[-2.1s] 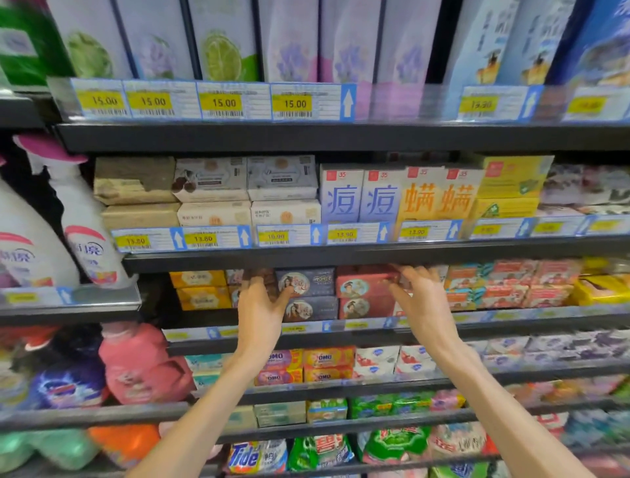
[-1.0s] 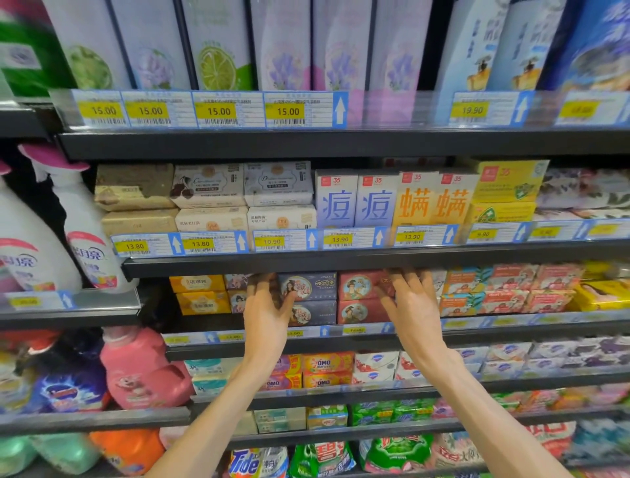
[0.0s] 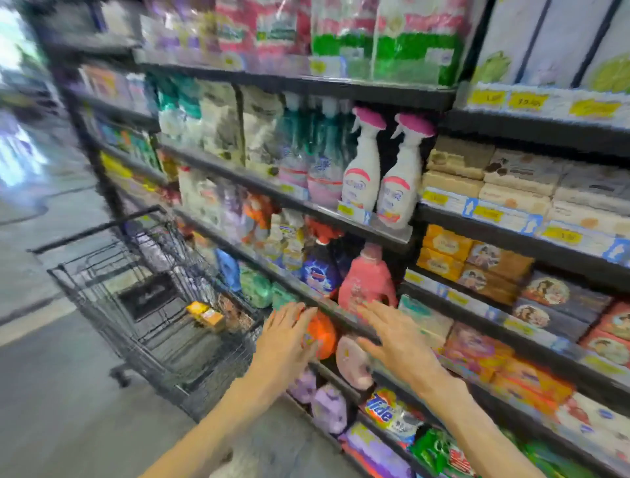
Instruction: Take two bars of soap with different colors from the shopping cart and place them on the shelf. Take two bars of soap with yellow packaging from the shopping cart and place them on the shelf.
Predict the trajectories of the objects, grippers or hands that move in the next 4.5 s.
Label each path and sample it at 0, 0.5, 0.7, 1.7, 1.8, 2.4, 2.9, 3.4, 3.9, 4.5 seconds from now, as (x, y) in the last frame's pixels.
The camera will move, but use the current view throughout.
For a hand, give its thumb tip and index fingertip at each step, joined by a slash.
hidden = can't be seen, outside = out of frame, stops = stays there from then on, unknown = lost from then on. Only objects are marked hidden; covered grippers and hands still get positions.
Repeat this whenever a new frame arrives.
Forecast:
yellow soap bar: (198, 309) (198, 309) (198, 309) (198, 309) (198, 309) (198, 309) (197, 309) (186, 301) (187, 299) (189, 251)
orange-brown soap bar with lady portrait: (213, 317) (213, 317) (213, 317) (213, 317) (213, 317) (213, 317) (213, 317) (212, 318) (205, 311) (201, 276)
left hand: (320, 344)/(314, 312) (83, 354)/(81, 329) (53, 339)/(44, 315) (150, 261)/(158, 261) (154, 263)/(165, 264) (188, 308)/(197, 295) (189, 310)/(196, 300) (180, 303)/(184, 297) (180, 299)/(186, 293) (180, 250)/(188, 242)
right hand: (360, 349)/(361, 314) (125, 337)/(125, 306) (82, 323)/(82, 293) (166, 263)/(179, 256) (171, 265)/(186, 260) (186, 305)/(199, 300) (196, 311)/(205, 308) (208, 312)/(215, 323) (206, 311)/(211, 311) (195, 284)/(205, 276)

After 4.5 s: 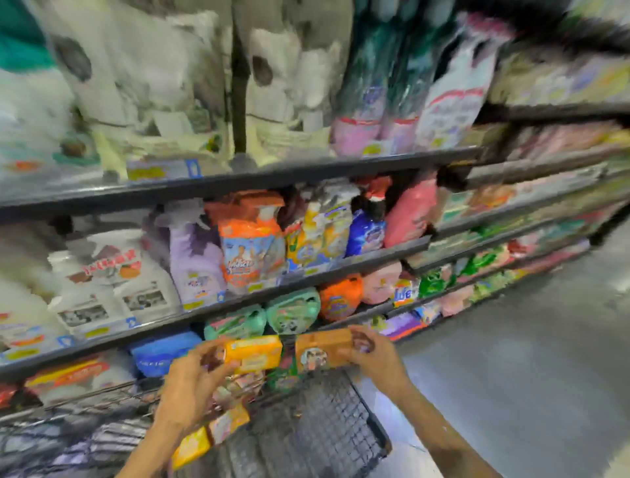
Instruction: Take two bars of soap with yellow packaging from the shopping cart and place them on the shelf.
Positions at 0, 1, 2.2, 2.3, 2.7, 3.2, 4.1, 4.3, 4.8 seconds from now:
yellow soap bar: (253, 354) outside (504, 149) (500, 150) (490, 155) (485, 156) (470, 159) stops
orange-brown soap bar with lady portrait: (324, 350) outside (548, 146) (547, 145) (529, 153) (524, 151) (515, 150) stops
left hand: (237, 370)/(230, 348) outside (498, 152)/(491, 140) (492, 154)/(488, 142) (485, 155)/(472, 150) (480, 155)/(470, 151) (468, 156)/(451, 166) (472, 156)/(453, 164) (467, 160)/(455, 164)
right hand: (344, 361)/(347, 338) outside (562, 146)/(558, 135) (558, 146)/(558, 134) (542, 152)/(534, 141) (538, 149)/(529, 140) (527, 150)/(525, 137) stops

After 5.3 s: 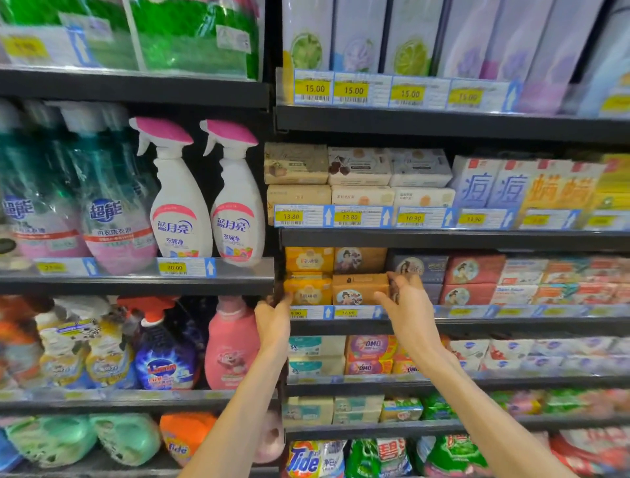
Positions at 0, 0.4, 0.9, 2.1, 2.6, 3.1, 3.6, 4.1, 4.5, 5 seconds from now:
left hand: (292, 290)/(282, 294) (291, 292)/(282, 294) (291, 291)/(282, 293) (290, 290)/(285, 291) (274, 336)/(262, 316) outside unknown
right hand: (379, 293)/(388, 274) (377, 295)/(383, 285) (376, 294)/(383, 282) (353, 306)/(351, 303) (334, 341)/(332, 320) outside/(151, 443) outside outside outside outside

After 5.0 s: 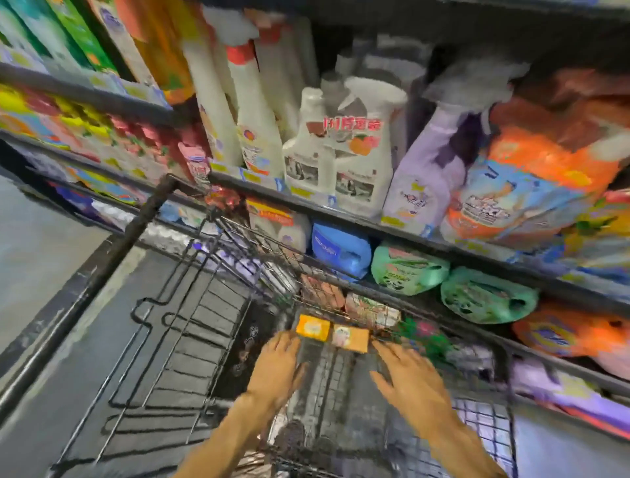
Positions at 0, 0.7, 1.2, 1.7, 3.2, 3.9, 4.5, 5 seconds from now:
yellow soap bar: (313, 327) (316, 332) (309, 346) (303, 348) hidden hidden hidden hidden
left hand: (308, 358)/(296, 340) (306, 332)/(305, 313) (300, 353)/(298, 338) (295, 357)/(292, 341) unknown
right hand: (371, 367)/(374, 334) (357, 384)/(363, 366) (355, 338)/(363, 341) (349, 351)/(359, 338) unknown

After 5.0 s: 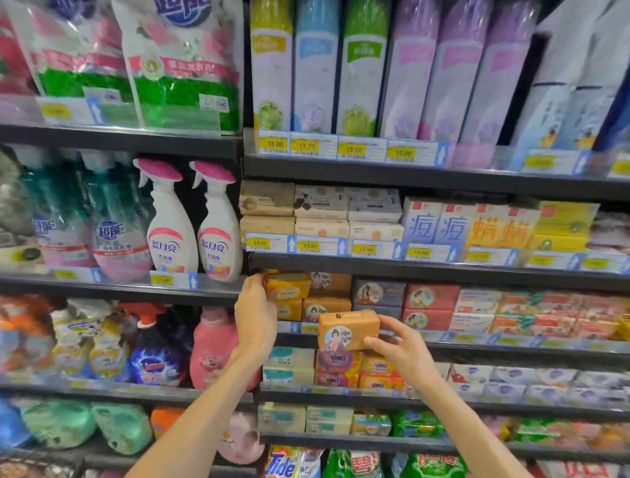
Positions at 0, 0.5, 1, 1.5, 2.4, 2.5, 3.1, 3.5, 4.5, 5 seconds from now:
yellow soap bar: (287, 287) (282, 284) (276, 282) stops
orange-brown soap bar with lady portrait: (348, 331) (338, 326) (330, 318) (322, 297) (318, 288) stops
left hand: (270, 294)/(269, 279) (275, 308)/(262, 272) (284, 331)/(280, 302) (283, 332)/(283, 301) (286, 335)/(288, 304) (289, 335)/(288, 301) (292, 329)/(286, 295) (286, 333)/(286, 301) (278, 340)/(279, 310) (314, 337)/(318, 311)
right hand: (366, 341)/(371, 316) (355, 335)/(365, 311) (347, 327)/(360, 306) (339, 304)/(353, 290) (316, 316)/(324, 296) (307, 326)/(314, 302) (314, 326)/(325, 304) (318, 328)/(327, 306) (324, 331)/(331, 316) (333, 325)/(336, 315)

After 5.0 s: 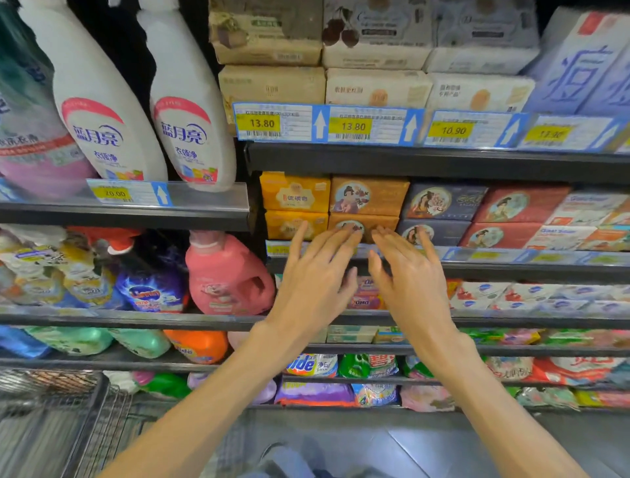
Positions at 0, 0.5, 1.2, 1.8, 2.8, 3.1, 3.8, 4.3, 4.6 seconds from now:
left hand: (351, 267)/(354, 230) (298, 256)/(273, 218) (302, 240)/(258, 206) (303, 239)/(260, 206) (343, 199)/(333, 176) (342, 194)/(327, 169) (351, 204)/(340, 177) (442, 253)/(446, 237) (441, 262)/(438, 241)
right hand: (377, 251)/(378, 234) (336, 221)/(331, 201) (325, 216)/(327, 183) (324, 216)/(327, 183) (407, 203)/(424, 184) (401, 196)/(415, 173) (419, 201)/(436, 171) (495, 252)/(493, 236) (510, 260)/(501, 241)

